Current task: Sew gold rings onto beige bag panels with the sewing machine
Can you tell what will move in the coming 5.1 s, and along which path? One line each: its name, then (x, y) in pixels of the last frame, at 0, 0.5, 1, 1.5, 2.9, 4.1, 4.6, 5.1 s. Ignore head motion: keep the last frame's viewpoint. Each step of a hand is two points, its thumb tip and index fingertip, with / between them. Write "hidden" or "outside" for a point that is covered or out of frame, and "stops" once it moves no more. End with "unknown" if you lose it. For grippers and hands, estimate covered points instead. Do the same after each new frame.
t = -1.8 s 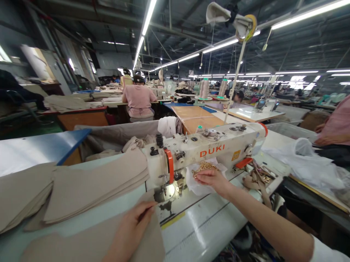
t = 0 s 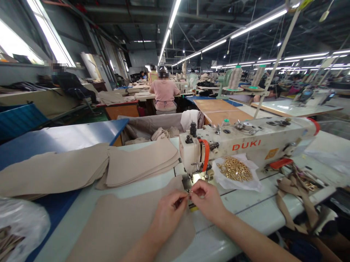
left hand: (186, 198)/(190, 202) (186, 199)/(190, 201) (184, 198)/(188, 201) (189, 200)/(188, 193) (188, 201)/(185, 203) (180, 194)/(182, 189) (183, 205)/(184, 196) (188, 195)/(190, 199)
right hand: (193, 194)/(192, 195) (195, 199)/(193, 198) (193, 198)/(192, 199) (191, 198)/(193, 198) (193, 200)/(193, 203) (197, 199)/(195, 203) (190, 196)/(190, 198) (190, 194)/(190, 197)

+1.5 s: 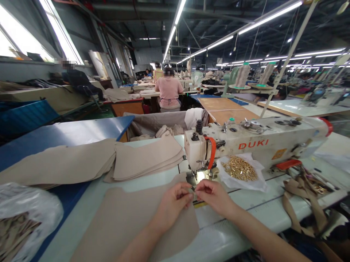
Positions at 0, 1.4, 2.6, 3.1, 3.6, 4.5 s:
left hand: (193, 196)/(192, 190) (192, 197)/(189, 199) (184, 190)/(186, 185) (187, 201)/(188, 192) (192, 192)/(194, 195) (192, 189)/(195, 194)
right hand: (195, 194)/(197, 195) (197, 196)/(196, 199) (201, 195)/(199, 199) (194, 193)/(194, 194) (194, 190)/(194, 193) (202, 209)/(199, 205)

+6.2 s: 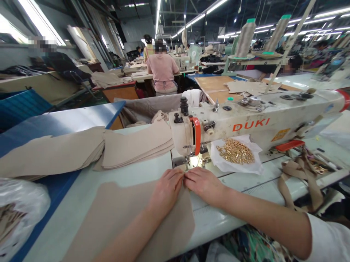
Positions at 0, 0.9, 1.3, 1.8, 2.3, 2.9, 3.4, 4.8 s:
beige bag panel: (134, 217) (152, 188) (151, 195) (150, 202) (152, 194) (150, 197) (143, 203) (92, 234)
left hand: (184, 177)/(187, 176) (188, 163)/(191, 164) (187, 163)/(191, 164) (186, 170)/(191, 164) (186, 169)/(190, 163) (187, 168)/(191, 162) (184, 173)/(188, 168) (76, 237)/(102, 210)
right hand: (186, 185)/(186, 184) (192, 170)/(190, 170) (192, 171)/(190, 170) (192, 177)/(190, 176) (191, 175)/(190, 173) (192, 174)/(190, 174) (192, 178)/(189, 177) (181, 192)/(174, 187)

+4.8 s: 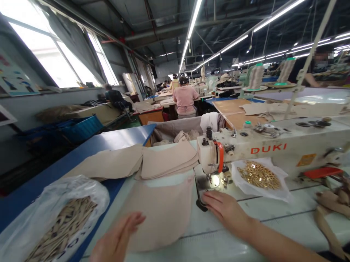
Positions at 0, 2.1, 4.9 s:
beige bag panel: (159, 213) (168, 156) (166, 157)
beige bag panel: (107, 164) (107, 164) (166, 226)
left hand: (133, 224)/(148, 208) (167, 163)/(165, 154) (91, 210)/(102, 201)

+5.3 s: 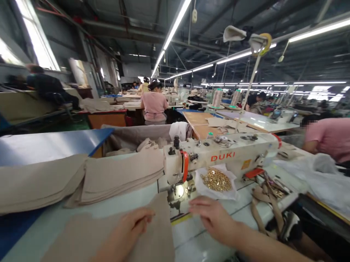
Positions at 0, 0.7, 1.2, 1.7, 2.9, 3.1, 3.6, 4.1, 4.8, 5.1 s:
small gold ring: hidden hidden hidden (204, 177) (164, 207) (162, 210) (162, 216) (161, 218) (163, 218) (164, 216)
short beige fabric strap: (151, 214) (158, 204) (160, 204) (158, 203) (160, 209) (159, 211) (159, 216) (158, 220) (162, 219) (164, 217)
left hand: (147, 218)/(154, 219) (154, 210)/(159, 207) (156, 209)/(160, 204) (158, 209)/(159, 204) (161, 211)/(162, 214) (160, 212)/(161, 215) (159, 208)/(159, 212) (164, 217)/(160, 220) (165, 220)/(158, 225) (165, 218)/(159, 219)
right hand: (202, 214)/(187, 211) (208, 180)/(207, 182) (207, 181)/(205, 185) (203, 179)/(202, 185) (165, 206)/(167, 207) (164, 207)/(165, 207) (160, 215)/(164, 214) (160, 218)/(163, 216) (165, 219)/(167, 223) (167, 217)/(166, 223)

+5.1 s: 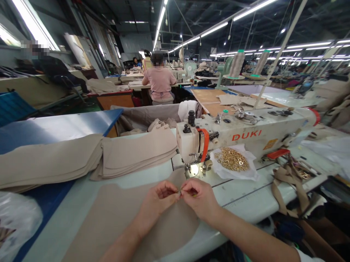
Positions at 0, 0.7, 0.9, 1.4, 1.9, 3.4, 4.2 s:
beige bag panel: (132, 220) (132, 220) (132, 220) (132, 220) (132, 220) (132, 220) (132, 233)
small gold ring: (180, 193) (181, 193) (182, 193) (180, 183) hidden hidden hidden
short beige fabric strap: (180, 194) (182, 193) (186, 192) (183, 181) (185, 180) (187, 188) hidden
left hand: (181, 195)/(176, 195) (179, 196)/(176, 196) (179, 193)/(180, 187) (180, 199)/(179, 182) (186, 184)/(188, 188) stops
right hand: (183, 193)/(183, 198) (185, 194)/(183, 199) (190, 192)/(190, 196) (187, 183)/(187, 185) (187, 183)/(188, 186) (189, 200)/(188, 200) (190, 200)/(187, 199)

